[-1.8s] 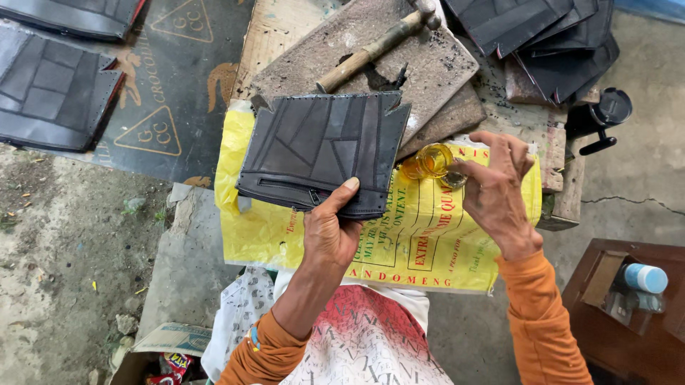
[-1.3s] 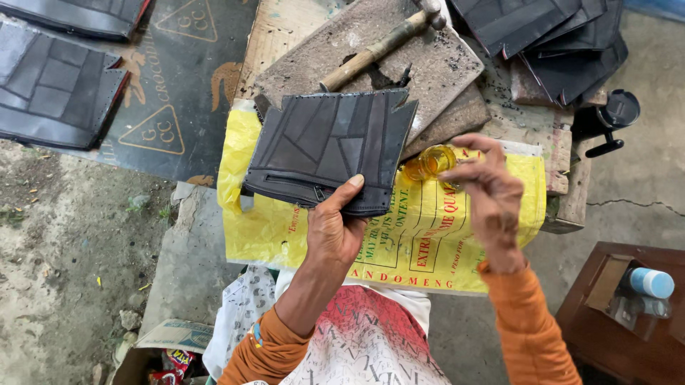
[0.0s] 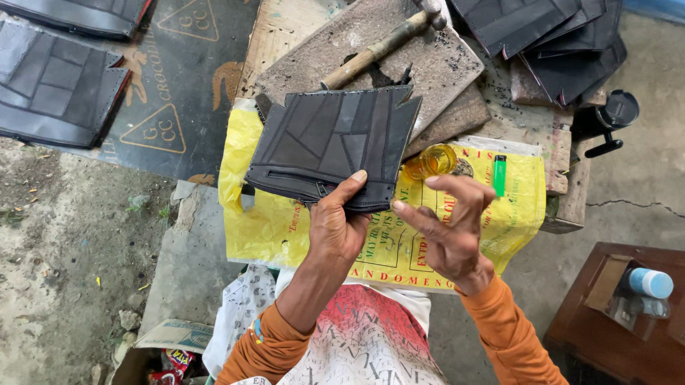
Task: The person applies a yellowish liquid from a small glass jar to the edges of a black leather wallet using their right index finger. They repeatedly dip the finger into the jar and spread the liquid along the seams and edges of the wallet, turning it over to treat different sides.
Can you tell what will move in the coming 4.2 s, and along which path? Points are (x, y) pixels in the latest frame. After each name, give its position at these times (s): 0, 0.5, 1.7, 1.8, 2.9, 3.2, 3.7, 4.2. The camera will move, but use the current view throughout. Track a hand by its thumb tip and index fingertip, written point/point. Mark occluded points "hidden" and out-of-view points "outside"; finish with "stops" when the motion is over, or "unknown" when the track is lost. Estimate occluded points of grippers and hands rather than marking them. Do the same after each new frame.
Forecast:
black leather patchwork wallet: (332, 148) (336, 148) (302, 162) (306, 165) (311, 165) (313, 166) (315, 164) (318, 160)
left hand: (359, 177)/(351, 161) (361, 176)/(349, 159) (343, 209)/(327, 181) (346, 210)/(328, 180) (355, 216)/(334, 186) (357, 218)/(337, 187) (359, 219)/(342, 190) (362, 216)/(344, 187)
right hand: (416, 210)/(394, 205) (408, 222)/(393, 200) (478, 180)/(447, 167) (469, 185)/(442, 167) (449, 167)/(434, 151) (442, 169)/(424, 149) (445, 172)/(427, 151) (440, 177)/(422, 161)

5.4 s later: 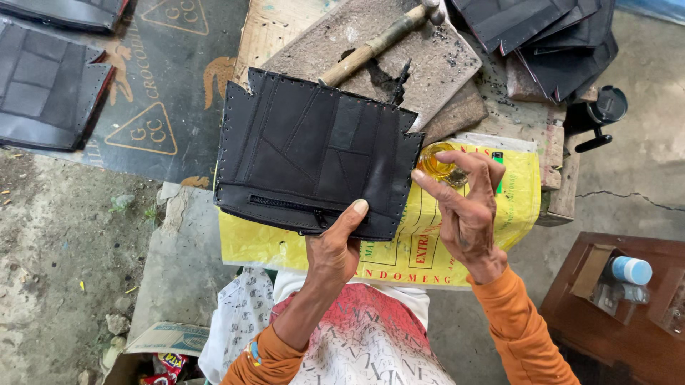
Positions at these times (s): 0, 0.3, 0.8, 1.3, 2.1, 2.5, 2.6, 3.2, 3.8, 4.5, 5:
black leather patchwork wallet: (316, 156) (317, 159) (316, 159) (311, 154) (315, 149) (315, 149) (315, 150) (319, 152) (320, 155) (318, 156) (341, 159)
left hand: (362, 207)/(344, 178) (362, 207)/(341, 177) (363, 206)/(344, 176) (357, 199)/(338, 174) (363, 197)/(346, 171) (364, 197)/(346, 171) (363, 196)/(344, 170) (363, 196)/(344, 172) (364, 196)/(342, 171) (359, 193)/(342, 173) (361, 208)/(351, 176)
right hand: (440, 188)/(414, 177) (440, 195)/(410, 194) (436, 203)/(406, 202) (470, 177)/(445, 173) (429, 195)/(410, 181) (429, 200)/(406, 191) (429, 207)/(404, 202) (432, 207)/(402, 208) (437, 211)/(405, 218) (427, 215)/(396, 213) (460, 169)/(475, 147)

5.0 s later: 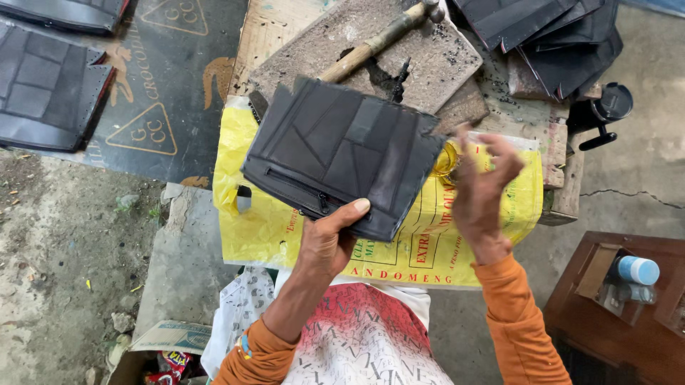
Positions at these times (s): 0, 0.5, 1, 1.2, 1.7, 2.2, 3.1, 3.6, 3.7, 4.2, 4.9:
black leather patchwork wallet: (340, 156) (334, 151) (351, 152) (380, 175) (418, 187) (383, 203) (334, 231) (343, 252) (346, 250) (352, 255) (355, 258)
left hand: (362, 205)/(351, 173) (358, 200)/(343, 170) (356, 213)/(354, 183) (351, 222)/(363, 210) (304, 246)/(346, 199) (356, 211)/(356, 155) (311, 197)/(325, 165) (342, 206)/(357, 194) (351, 208)/(371, 197) (366, 212)/(391, 199) (370, 216)/(391, 207)
right hand: (462, 164)/(476, 142) (441, 195)/(494, 159) (444, 175)/(525, 131) (442, 185)/(530, 89) (478, 186)/(588, 57) (434, 190)/(460, 130) (465, 169)/(436, 162) (461, 178)/(446, 170) (447, 185)/(428, 172) (432, 183)/(408, 173) (430, 185)/(412, 175)

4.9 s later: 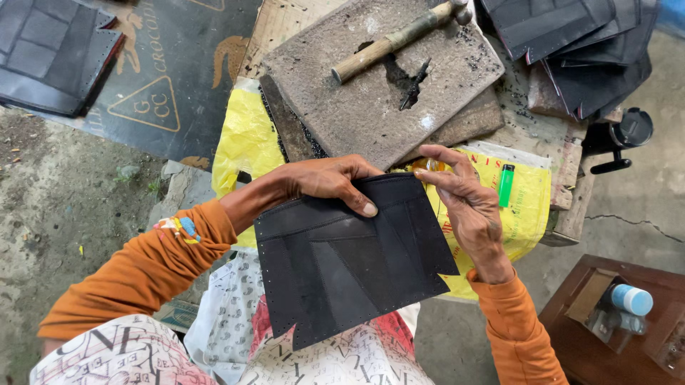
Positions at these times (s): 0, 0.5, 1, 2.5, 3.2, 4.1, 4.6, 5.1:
black leather patchwork wallet: (352, 256) (346, 253) (345, 255) (335, 250) (334, 244) (324, 229) (326, 229) (315, 207)
left hand: (373, 215)/(395, 208) (367, 212)/(391, 204) (367, 214)/(389, 207) (358, 205)/(387, 197) (355, 199)/(385, 184) (344, 184)/(369, 172) (345, 183)/(371, 167) (330, 163)/(351, 145)
right hand: (438, 190)/(421, 178) (437, 197)/(422, 184) (440, 194)/(420, 182) (480, 179)/(453, 178) (440, 218)/(426, 205) (440, 223)/(426, 209) (440, 226)/(425, 207) (476, 203)/(451, 202)

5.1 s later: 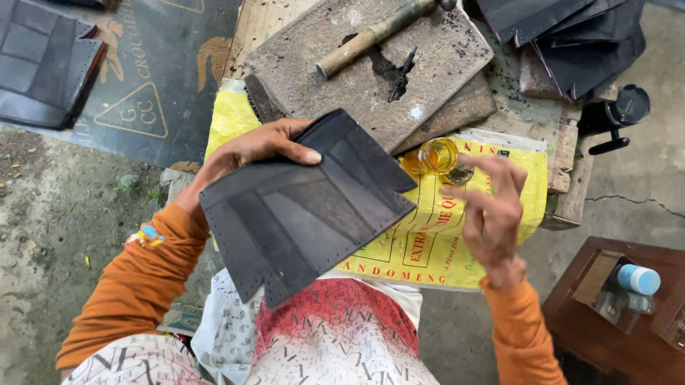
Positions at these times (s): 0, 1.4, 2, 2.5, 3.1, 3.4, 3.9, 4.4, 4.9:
black leather patchwork wallet: (305, 205) (313, 234) (309, 228) (306, 221) (309, 230) (320, 239) (324, 253) (318, 233) (305, 188)
left hand: (316, 160)/(337, 139) (331, 187)/(363, 167) (326, 179)/(357, 158) (322, 172)/(353, 148) (329, 180)/(359, 160) (341, 193)/(373, 173) (344, 203)/(380, 181) (334, 184)/(365, 159) (311, 148)/(330, 127)
right hand: (468, 190)/(443, 191) (428, 206)/(410, 197) (428, 221)/(409, 197) (429, 222)/(412, 199) (429, 222)/(410, 200) (427, 223)/(402, 183) (424, 203)/(393, 165) (440, 209)/(407, 192) (467, 188)/(439, 194)

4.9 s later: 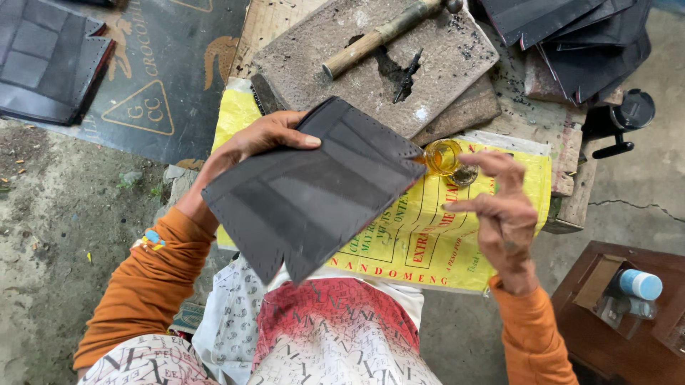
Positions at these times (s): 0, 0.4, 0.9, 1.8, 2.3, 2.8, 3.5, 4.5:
black leather patchwork wallet: (312, 186) (313, 243) (322, 245) (326, 253) (326, 252) (319, 248) (315, 241) (307, 223)
left hand: (320, 146)/(339, 127) (337, 195)/(371, 178) (352, 196)/(388, 178) (359, 204)/(394, 191) (357, 203)/(391, 189) (353, 199)/(390, 180) (344, 191)/(382, 169) (331, 174)/(367, 153)
right hand: (475, 191)/(447, 195) (463, 176)/(437, 161) (468, 212)/(435, 222) (434, 192)/(414, 183) (437, 201)/(413, 195) (435, 202)/(412, 197) (436, 205)/(411, 203) (450, 208)/(421, 215)

